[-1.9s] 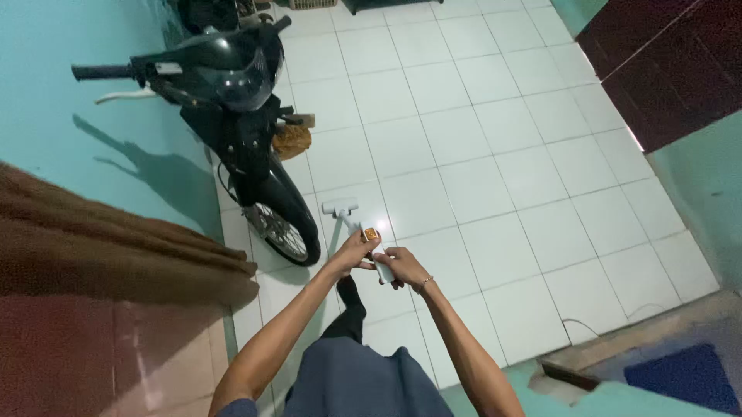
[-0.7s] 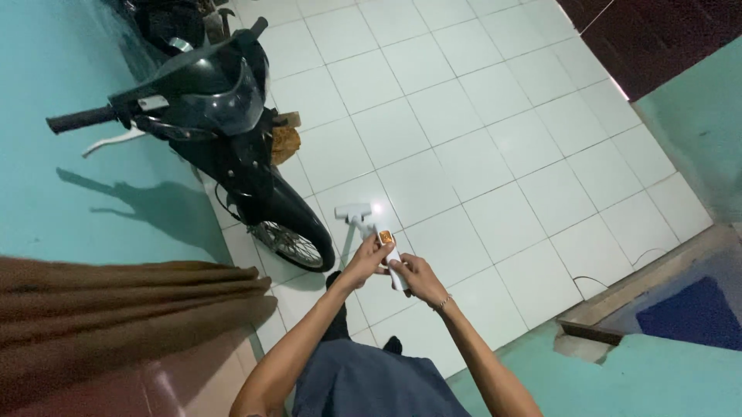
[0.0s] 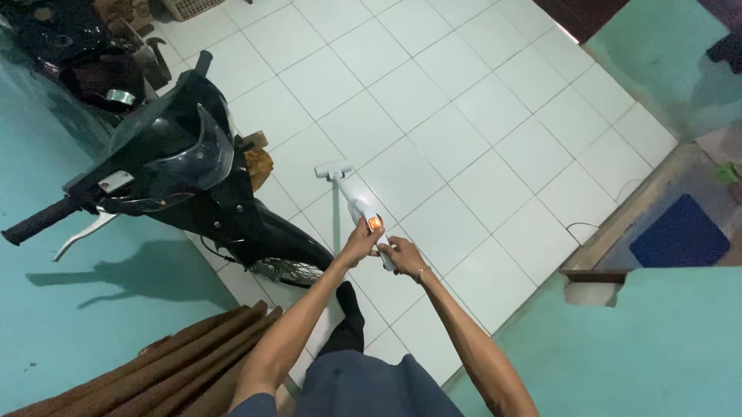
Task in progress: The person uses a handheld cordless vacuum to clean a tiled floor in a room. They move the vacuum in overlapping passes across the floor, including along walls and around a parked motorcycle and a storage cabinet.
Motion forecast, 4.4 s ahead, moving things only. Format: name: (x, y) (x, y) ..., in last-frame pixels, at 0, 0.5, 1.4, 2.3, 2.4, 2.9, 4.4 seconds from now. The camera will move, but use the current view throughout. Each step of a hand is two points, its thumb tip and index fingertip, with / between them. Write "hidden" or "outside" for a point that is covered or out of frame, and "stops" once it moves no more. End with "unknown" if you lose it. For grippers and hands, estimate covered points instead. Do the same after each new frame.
white cordless stick vacuum: (363, 207) (423, 315) (435, 299) (436, 179) (439, 169) (468, 122) outside
left hand: (385, 227)/(379, 222) (443, 336)/(435, 323) (454, 325)/(443, 307) (448, 196)/(443, 187) (449, 189)/(445, 180) (478, 139)/(469, 135) outside
right hand: (379, 246)/(382, 251) (434, 359)/(435, 364) (441, 339)/(438, 346) (439, 202)/(435, 211) (442, 193)/(438, 202) (473, 147)/(467, 156) outside

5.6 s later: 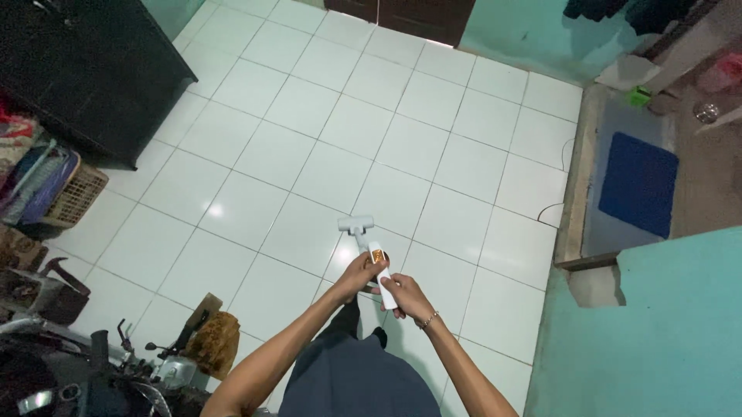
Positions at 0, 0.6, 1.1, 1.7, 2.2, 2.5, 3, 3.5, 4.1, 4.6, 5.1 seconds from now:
white cordless stick vacuum: (371, 249) (356, 198) (329, 116) (307, 139) (290, 152) (294, 114) (304, 58) (346, 9) outside outside outside
left hand: (387, 259)/(382, 260) (371, 209)/(367, 209) (341, 128)/(337, 128) (317, 152)/(320, 152) (297, 164)/(300, 166) (301, 128)/(306, 131) (312, 70)/(314, 77) (350, 15)/(349, 20) outside outside/(362, 2) (351, 6)/(350, 18)
right hand: (380, 278)/(378, 288) (360, 225)/(360, 235) (331, 141)/(331, 151) (307, 161)/(307, 172) (287, 175)/(285, 185) (290, 136)/(287, 147) (297, 71)/(294, 83) (338, 19)/(345, 41) outside outside/(350, 5) (339, 4)/(333, 10)

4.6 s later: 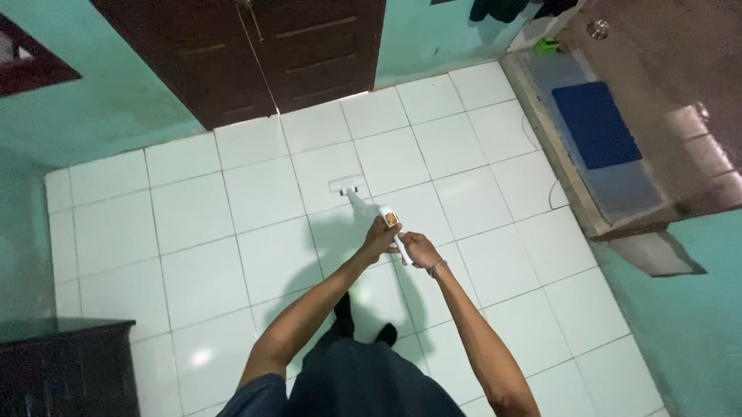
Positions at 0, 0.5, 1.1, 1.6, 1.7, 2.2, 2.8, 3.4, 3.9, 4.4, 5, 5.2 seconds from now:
white cordless stick vacuum: (378, 213) (396, 257) (373, 210) (316, 139) (308, 130) (272, 131) (246, 90) (258, 51) (207, 44) (266, 41) (332, 20) (318, 22)
left hand: (402, 222)/(393, 223) (419, 263)/(409, 262) (393, 221)/(387, 218) (326, 154)/(326, 153) (317, 145)/(317, 144) (282, 149)/(285, 148) (244, 107)/(255, 109) (252, 61)/(263, 67) (196, 52)/(212, 62) (253, 48)/(269, 54) (324, 28)/(335, 32) (309, 30)/(316, 37)
right hand: (400, 236)/(397, 247) (423, 287)/(416, 294) (391, 237)/(389, 244) (318, 165)/(318, 175) (308, 156)/(306, 165) (264, 153)/(263, 164) (225, 102)/(219, 115) (241, 64)/(235, 80) (185, 54)/(180, 66) (240, 50)/(237, 64) (313, 24)/(307, 42) (297, 28)/(291, 48)

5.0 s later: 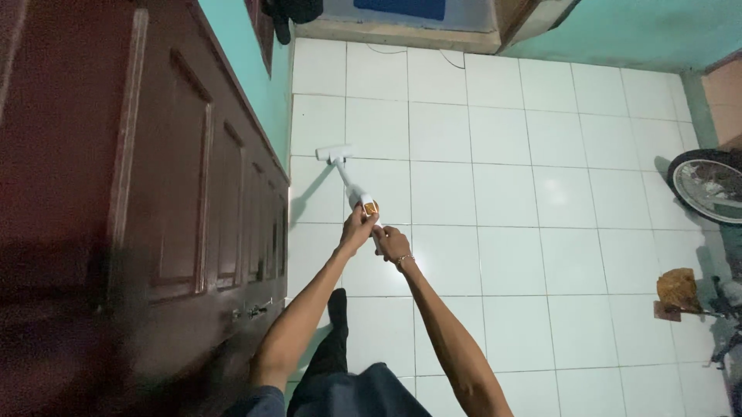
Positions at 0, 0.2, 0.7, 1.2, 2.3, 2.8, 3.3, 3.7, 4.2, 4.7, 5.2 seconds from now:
white cordless stick vacuum: (362, 200) (369, 218) (412, 328) (413, 329) (396, 152) (434, 237) (461, 278) (451, 222) (441, 119) (454, 66) (463, 15)
left hand: (380, 213)/(365, 201) (388, 233)/(382, 227) (432, 344)/(423, 332) (427, 342)/(419, 329) (416, 161)/(405, 164) (453, 252)/(442, 250) (482, 291)/(470, 285) (474, 234)/(463, 228) (459, 130)/(450, 132) (468, 78)/(459, 80) (478, 28)/(466, 34)
right hand: (372, 225)/(376, 239) (382, 247)/(386, 261) (425, 363)/(422, 373) (420, 367)/(420, 378) (405, 177)/(407, 190) (443, 271)/(442, 282) (473, 311)/(469, 321) (461, 251)/(457, 260) (443, 143)/(439, 156) (459, 89)/(455, 102) (475, 26)/(468, 44)

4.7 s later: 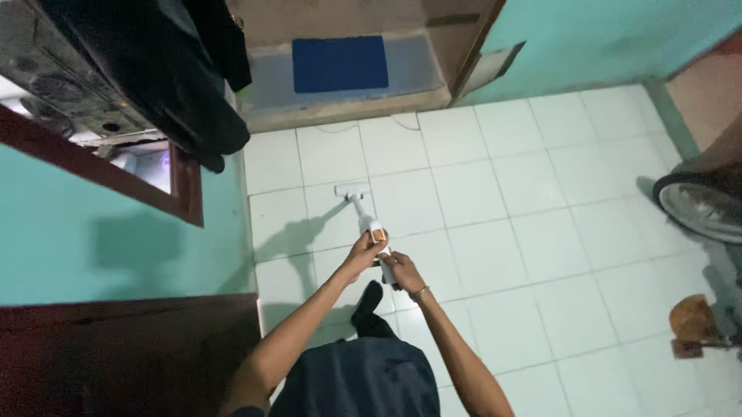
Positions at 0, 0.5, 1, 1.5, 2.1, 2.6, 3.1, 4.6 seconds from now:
white cordless stick vacuum: (371, 226) (373, 159) (349, 99) (345, 115) (343, 196) (314, 160) (280, 99) (299, 184)
left hand: (388, 239)/(382, 233) (392, 171)/(384, 170) (368, 109)/(362, 110) (367, 123)/(363, 127) (369, 203)/(363, 205) (336, 167)/(334, 167) (293, 101)/(285, 106) (321, 184)/(319, 187)
right hand: (380, 254)/(380, 265) (385, 178)/(384, 192) (359, 117)/(359, 131) (359, 131)/(359, 148) (363, 214)/(363, 228) (330, 178)/(331, 193) (286, 110)/(291, 124) (320, 196)/(323, 210)

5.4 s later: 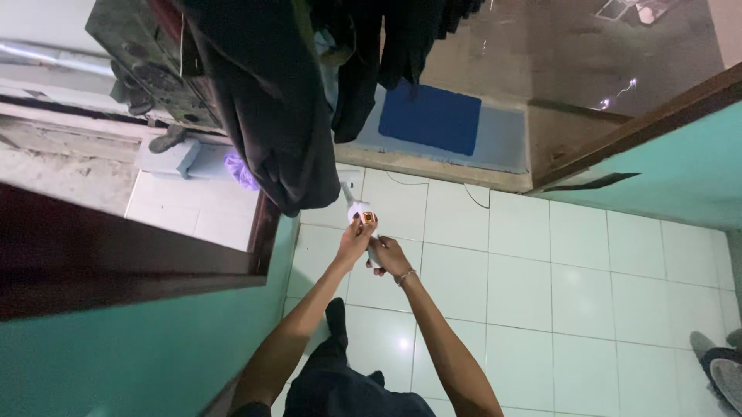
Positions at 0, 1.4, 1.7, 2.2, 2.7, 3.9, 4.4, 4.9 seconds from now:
white cordless stick vacuum: (361, 213) (380, 371) (374, 344) (338, 237) (336, 220) outside (314, 363) (321, 402)
left hand: (377, 222)/(363, 217) (400, 377)/(387, 360) (393, 347)/(385, 338) (352, 246)/(341, 242) (351, 229)/(338, 226) outside (338, 386)/(331, 371) outside/(339, 416)
right hand: (368, 240)/(366, 248) (398, 410)/outside (390, 379)/(390, 391) (343, 261)/(345, 273) (340, 246)/(342, 254) outside (317, 405)/(325, 402) outside

